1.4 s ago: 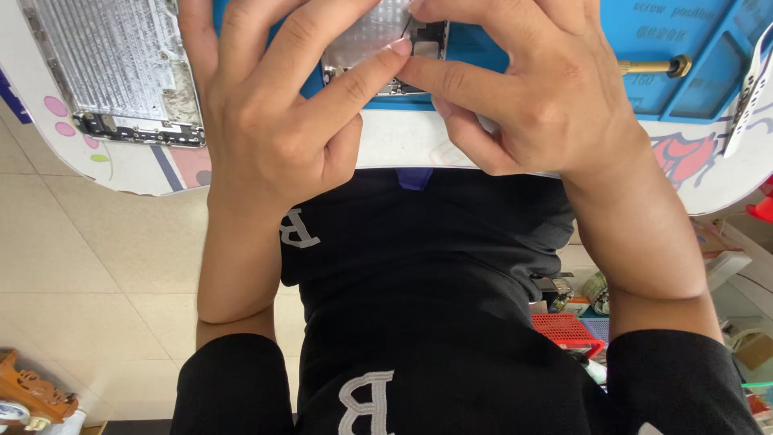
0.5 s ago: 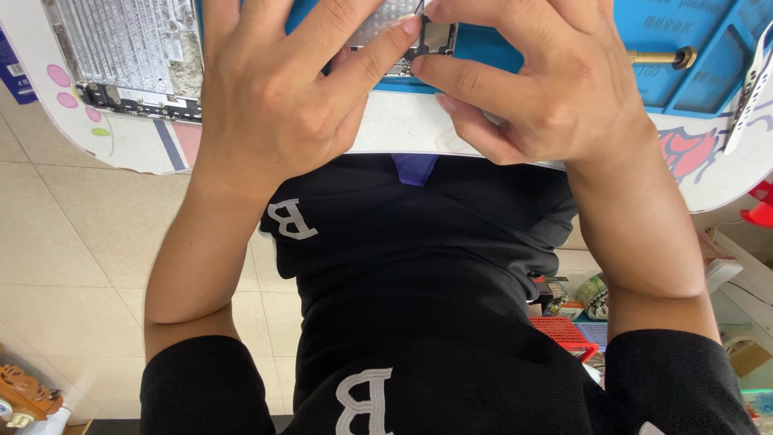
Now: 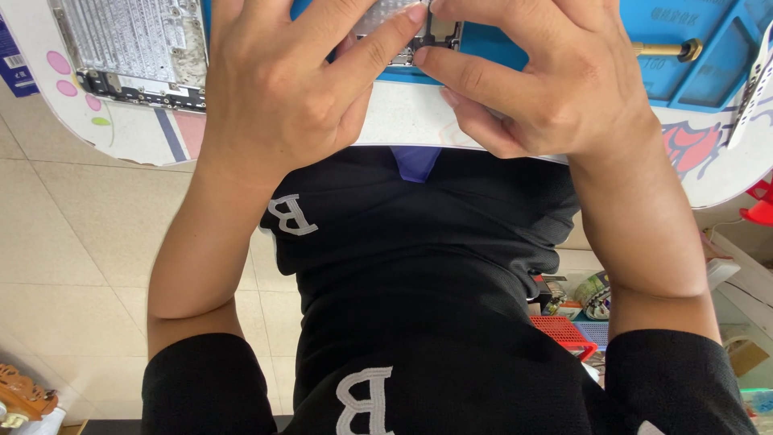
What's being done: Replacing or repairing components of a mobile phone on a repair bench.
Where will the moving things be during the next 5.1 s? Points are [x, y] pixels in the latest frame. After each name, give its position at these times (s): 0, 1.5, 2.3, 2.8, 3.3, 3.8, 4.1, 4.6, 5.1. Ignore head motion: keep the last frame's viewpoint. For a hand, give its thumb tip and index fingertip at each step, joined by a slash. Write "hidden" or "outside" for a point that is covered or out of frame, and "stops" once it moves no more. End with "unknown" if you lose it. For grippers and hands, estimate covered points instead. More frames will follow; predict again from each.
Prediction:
left hand: [349, 36]/[400, 18] [376, 43]/[402, 17] [372, 49]/[398, 24] [373, 51]/[397, 19] [369, 48]/[399, 15] [363, 51]/[393, 14] [370, 65]/[388, 32] [368, 60]/[392, 39] [366, 60]/[391, 36]
right hand: [492, 82]/[442, 63] [445, 126]/[432, 57] [440, 119]/[427, 60] [440, 132]/[434, 60] [463, 121]/[446, 57] [470, 117]/[458, 56] stops

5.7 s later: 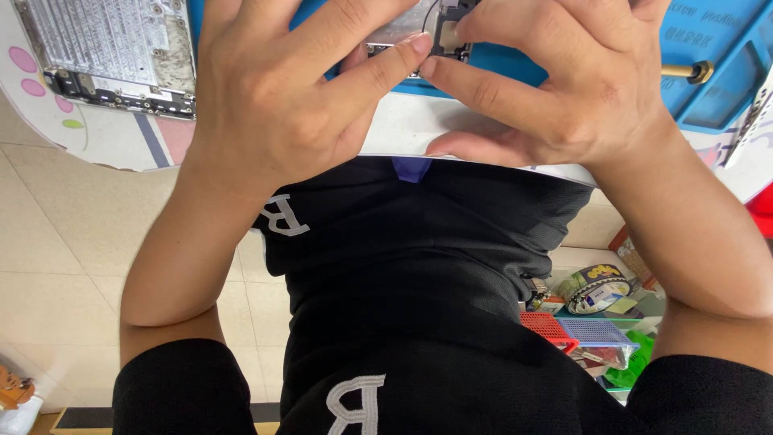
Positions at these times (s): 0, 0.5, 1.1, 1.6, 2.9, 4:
left hand: [348, 58]/[404, 51] [335, 60]/[402, 48] [338, 58]/[403, 47] [340, 57]/[403, 45] [375, 61]/[412, 41] [383, 70]/[413, 47]
right hand: [467, 134]/[464, 71] [474, 138]/[469, 72] [471, 146]/[461, 72] [469, 146]/[468, 72] [454, 151]/[446, 71] [459, 161]/[446, 72]

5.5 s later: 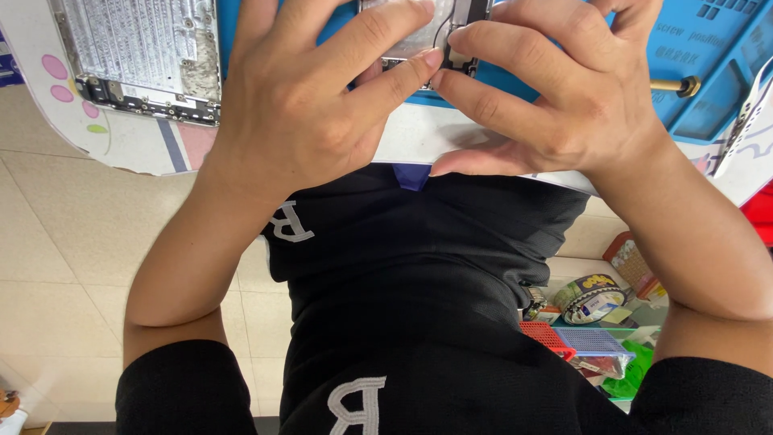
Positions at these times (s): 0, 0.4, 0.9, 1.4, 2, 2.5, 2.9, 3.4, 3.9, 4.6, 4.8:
small metal bracket: hidden hidden outside outside [525, 87] [462, 193] [419, 264] [445, 228] [443, 201] [433, 161] [434, 111]
left hand: [391, 82]/[410, 64] [369, 69]/[418, 52] [362, 101]/[418, 84] [379, 103]/[422, 83] [389, 101]/[443, 79] [463, 254]/[491, 236] [424, 291]/[426, 270] [435, 276]/[440, 264] [442, 268]/[450, 248] [431, 190]/[427, 165] [414, 156]/[414, 109]
right hand: [478, 158]/[471, 87] [470, 162]/[462, 73] [721, 24]/outside [620, 13]/outside outside [486, 240]/[495, 227] [438, 260]/[438, 251] [456, 221]/[460, 201] [451, 211]/[440, 188] [446, 156]/[446, 141] [447, 128]/[453, 123]

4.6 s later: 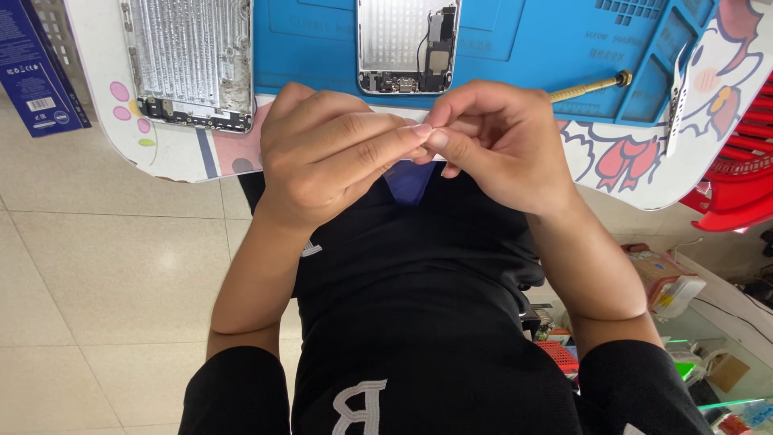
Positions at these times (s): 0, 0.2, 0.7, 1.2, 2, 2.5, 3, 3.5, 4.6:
small metal bracket: [426, 137] [424, 99] [409, 70] [407, 79] [410, 88] stops
left hand: [427, 155]/[423, 131] [411, 130]/[410, 83] [391, 103]/[400, 63] [395, 107]/[399, 74] [401, 112]/[402, 78] [389, 111]/[398, 72] [395, 111]/[404, 86] [401, 109]/[409, 82] [401, 107]/[408, 79]
right hand: [437, 131]/[436, 121] [436, 110]/[440, 106] [433, 71]/[436, 69] [420, 74]/[428, 74] [434, 101]/[421, 79] [431, 102]/[431, 82] [436, 106]/[430, 90] stops

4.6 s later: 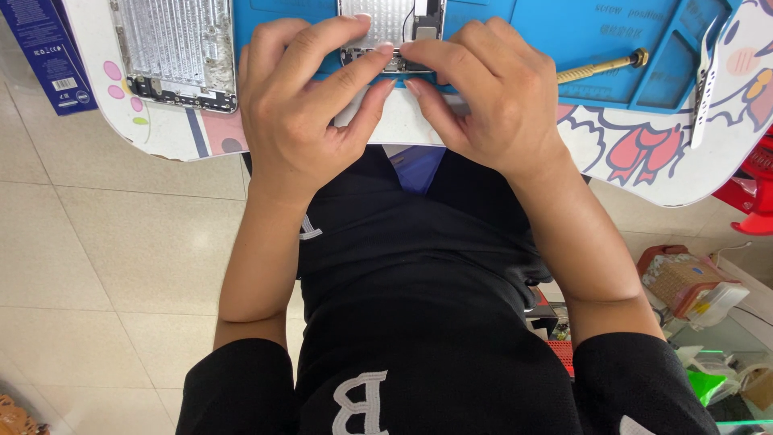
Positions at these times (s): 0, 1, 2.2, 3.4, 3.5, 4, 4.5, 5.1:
gold precision screwdriver: [593, 69] [576, 63] outside [562, 53] [557, 55] [558, 55] [550, 60] [548, 66]
left hand: [385, 84]/[386, 52] [392, 79]/[391, 43] [441, 87]/[463, 53] [464, 78]/[456, 60] [464, 79]/[456, 58] [460, 74]/[454, 69] [455, 80]/[447, 81] [449, 76]/[440, 84]
right hand: [417, 83]/[415, 61] [569, 64]/[593, 52] outside [546, 64]/[522, 59] [546, 60]/[523, 57] [543, 68]/[519, 63] [538, 70]/[515, 66] [533, 77]/[512, 70]

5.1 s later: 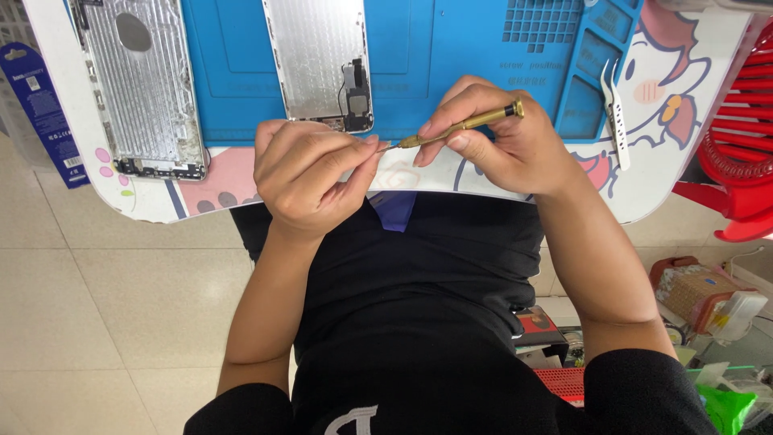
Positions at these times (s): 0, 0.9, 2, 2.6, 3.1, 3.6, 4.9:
gold precision screwdriver: [459, 127] [457, 127] [406, 83] [396, 113] [396, 117] [392, 128] [330, 122]
left hand: [381, 139]/[369, 149] [382, 141]/[368, 154] [307, 144]/[315, 115] [317, 143]/[323, 115] [326, 147]/[324, 123] [327, 144]/[326, 122] [317, 143]/[313, 132]
right hand: [449, 136]/[432, 131] [446, 138]/[429, 133] [374, 93]/[384, 91] [352, 123]/[367, 109] [348, 129]/[365, 110] [347, 141]/[362, 116] [321, 142]/[344, 101]

